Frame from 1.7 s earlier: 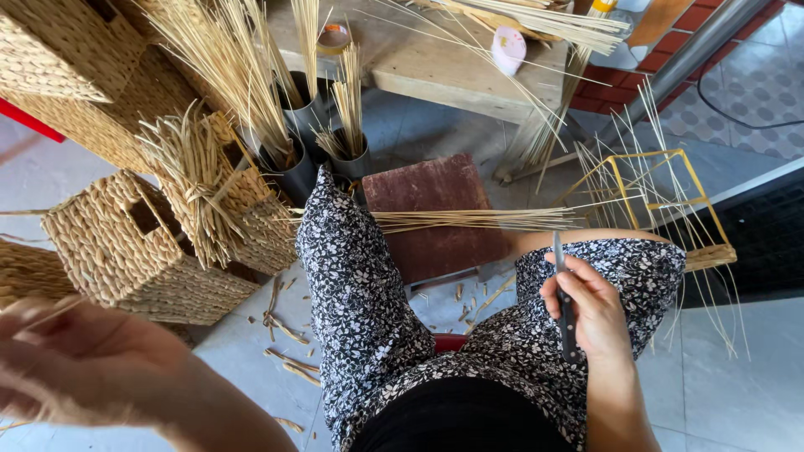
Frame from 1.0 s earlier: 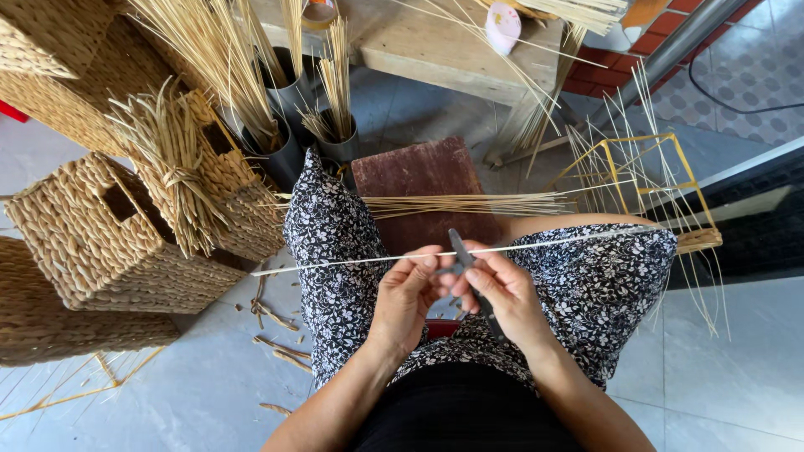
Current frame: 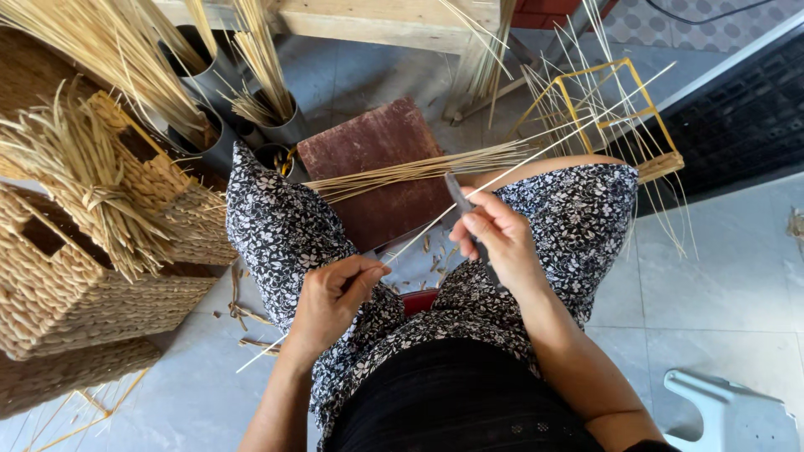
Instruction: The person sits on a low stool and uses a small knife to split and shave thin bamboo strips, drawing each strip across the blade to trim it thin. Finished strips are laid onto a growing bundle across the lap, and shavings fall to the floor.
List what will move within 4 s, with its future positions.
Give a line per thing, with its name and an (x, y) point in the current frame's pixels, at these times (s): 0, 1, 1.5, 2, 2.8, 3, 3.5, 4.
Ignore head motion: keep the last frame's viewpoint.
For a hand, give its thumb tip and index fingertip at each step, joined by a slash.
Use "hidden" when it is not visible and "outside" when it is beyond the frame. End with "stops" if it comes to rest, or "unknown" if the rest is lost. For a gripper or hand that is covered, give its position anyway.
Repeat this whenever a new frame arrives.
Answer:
small knife with black handle: (472, 229) (582, 202) (483, 242) (486, 240) (487, 251) (489, 239) (486, 244) (468, 241)
thin bamboo strip: (455, 206) (421, 254) (406, 266) (415, 262) (413, 253) (404, 262) (404, 241) (409, 244)
left hand: (377, 272)/(384, 272) (340, 297)/(345, 297) (410, 282)/(412, 256) (418, 265)/(429, 262) (417, 260)/(426, 256) (413, 273)/(419, 251) (378, 271)/(389, 266) (382, 276)/(394, 270)
right hand: (468, 217)/(459, 191) (583, 181)/(583, 156) (481, 229)/(464, 205) (483, 227)/(465, 203) (488, 239)/(473, 204) (487, 230)/(471, 203) (490, 246)/(484, 201) (467, 246)/(452, 210)

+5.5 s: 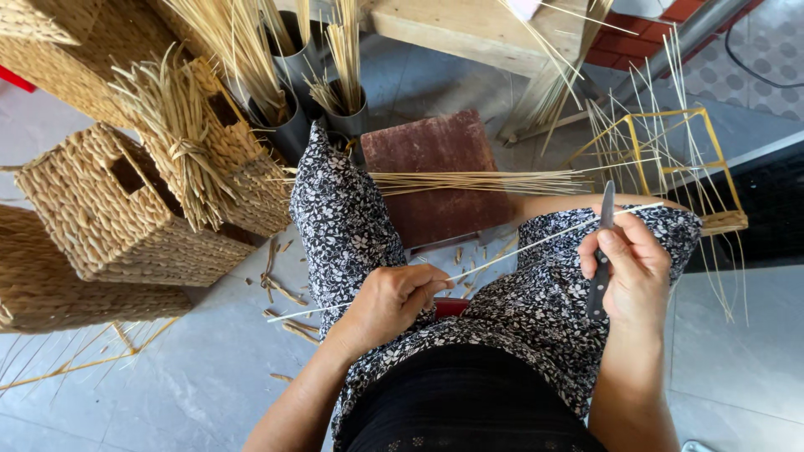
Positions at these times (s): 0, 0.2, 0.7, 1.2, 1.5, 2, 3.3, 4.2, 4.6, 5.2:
small knife with black handle: (602, 250) (596, 251) (559, 256) (633, 240) (538, 271) (620, 244) (495, 274) (627, 240) (479, 271) (575, 251)
thin bamboo strip: (467, 272) (449, 271) (450, 271) (436, 272) (460, 259) (433, 267) (459, 266) (402, 284) (423, 291) (399, 283)
left hand: (439, 286)/(445, 283) (434, 286)/(440, 274) (432, 282)/(441, 279) (425, 281)/(434, 278) (427, 275)/(436, 273) (418, 274)/(428, 272) (448, 275)/(455, 274) (419, 273)/(427, 286) (449, 274)/(457, 279) (419, 275)/(428, 279)
right hand: (604, 233)/(599, 212) (594, 235)/(588, 213) (559, 241)/(546, 218) (637, 227)/(631, 195) (542, 262)/(536, 223) (622, 230)/(623, 192) (502, 280)/(489, 243) (626, 224)/(623, 196) (485, 271)/(470, 247) (580, 235)/(569, 215)

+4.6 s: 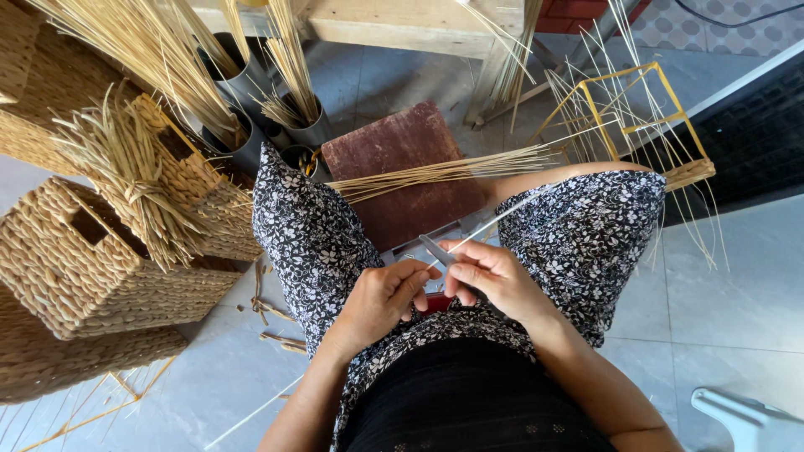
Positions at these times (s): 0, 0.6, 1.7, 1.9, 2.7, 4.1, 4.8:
small knife with black handle: (452, 265) (545, 229) (524, 237) (576, 220) (498, 244) (581, 217) (453, 259)
thin bamboo strip: (400, 295) (375, 290) (388, 277) (389, 277) (399, 263) (399, 259) (502, 212)
left hand: (422, 274)/(431, 277) (393, 280)/(404, 282) (394, 274)/(404, 273) (392, 276)/(402, 275) (393, 273)/(402, 268) (392, 268)/(401, 265) (414, 269)/(421, 266)
right hand: (458, 265)/(441, 242) (546, 212)/(532, 194) (523, 222)/(508, 203) (581, 203)/(575, 178) (498, 248)/(495, 193) (575, 206)/(588, 159) (456, 261)/(442, 241)

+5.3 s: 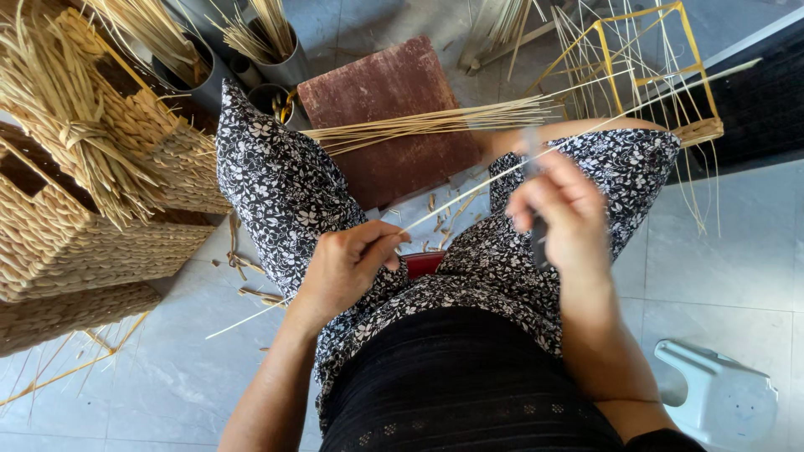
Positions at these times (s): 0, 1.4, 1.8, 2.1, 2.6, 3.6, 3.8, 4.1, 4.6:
small knife with black handle: (536, 198) (472, 217) (456, 232) (449, 226) (548, 181) outside outside outside outside
thin bamboo strip: (477, 187) (500, 168) (521, 152) (474, 176) (448, 191) outside outside outside hidden
left hand: (397, 239)/(405, 236) (407, 235)/(415, 236) (410, 224)/(406, 215) (403, 232)/(408, 227) (347, 241)/(357, 233) (402, 82)/(404, 68) (420, 124)/(413, 122) (421, 120)/(413, 115) (339, 13)/(345, 6)
right hand: (526, 187)/(517, 156) (478, 226)/(462, 192) (449, 220)/(435, 195) (445, 218)/(430, 197) (547, 160)/(540, 141) outside outside outside unknown

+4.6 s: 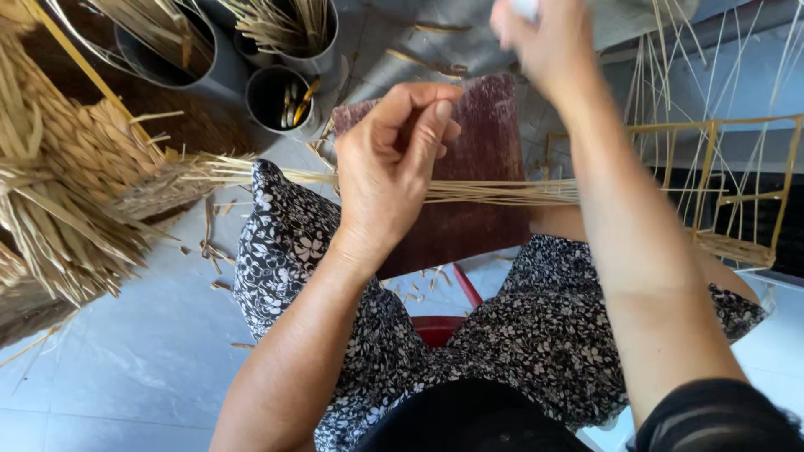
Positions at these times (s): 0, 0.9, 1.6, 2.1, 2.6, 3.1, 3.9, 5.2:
small knife with black handle: outside (520, 166) (748, 239) (635, 420) (594, 442) (606, 390) hidden (663, 394)
thin bamboo strip: hidden hidden (494, 215) outside (519, 447) (498, 407) (405, 428) (432, 405)
left hand: (444, 107)/(453, 94) (465, 121)/(464, 113) (529, 230)/(539, 219) outside outside outside outside/(380, 423) (368, 417)/(377, 400)

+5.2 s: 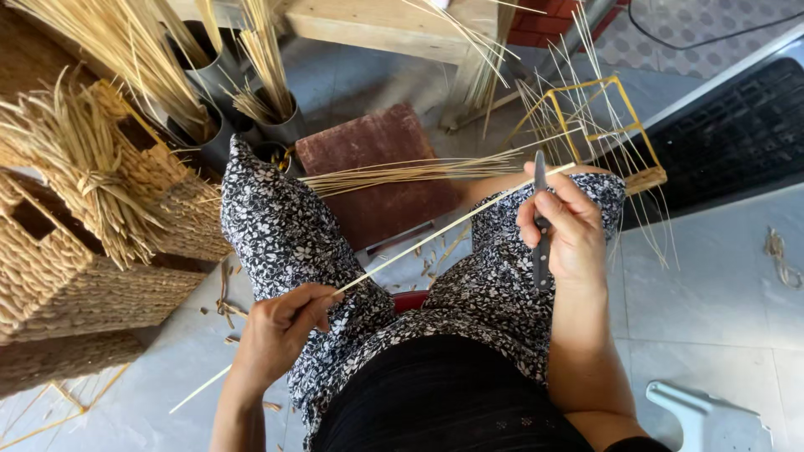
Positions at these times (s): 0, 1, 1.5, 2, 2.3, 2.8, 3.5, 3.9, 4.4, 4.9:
small knife with black handle: (541, 221) (412, 267) (477, 240) (551, 210) (517, 227) (441, 290) (411, 266) (434, 253) (439, 236) (511, 229)
thin bamboo strip: (372, 272) (410, 233) (387, 257) (253, 203) (3, 288) (47, 303) (436, 232) (470, 212) (469, 195) (427, 240)
left hand: (328, 301)/(336, 294) (368, 274)/(375, 267) (357, 283)/(362, 289) (247, 234)/(255, 232) outside outside (362, 255)/(360, 250) (374, 271)/(374, 260) (375, 274)/(381, 270) (349, 294)/(355, 290)
right hand: (544, 194)/(531, 166) (415, 269)/(392, 240) (471, 215)/(454, 192) (560, 181)/(550, 164) (520, 200)/(503, 187) (446, 290)/(421, 285) (415, 273)/(395, 236) (429, 251)/(411, 231) (437, 239)/(424, 216) (503, 205)/(495, 180)

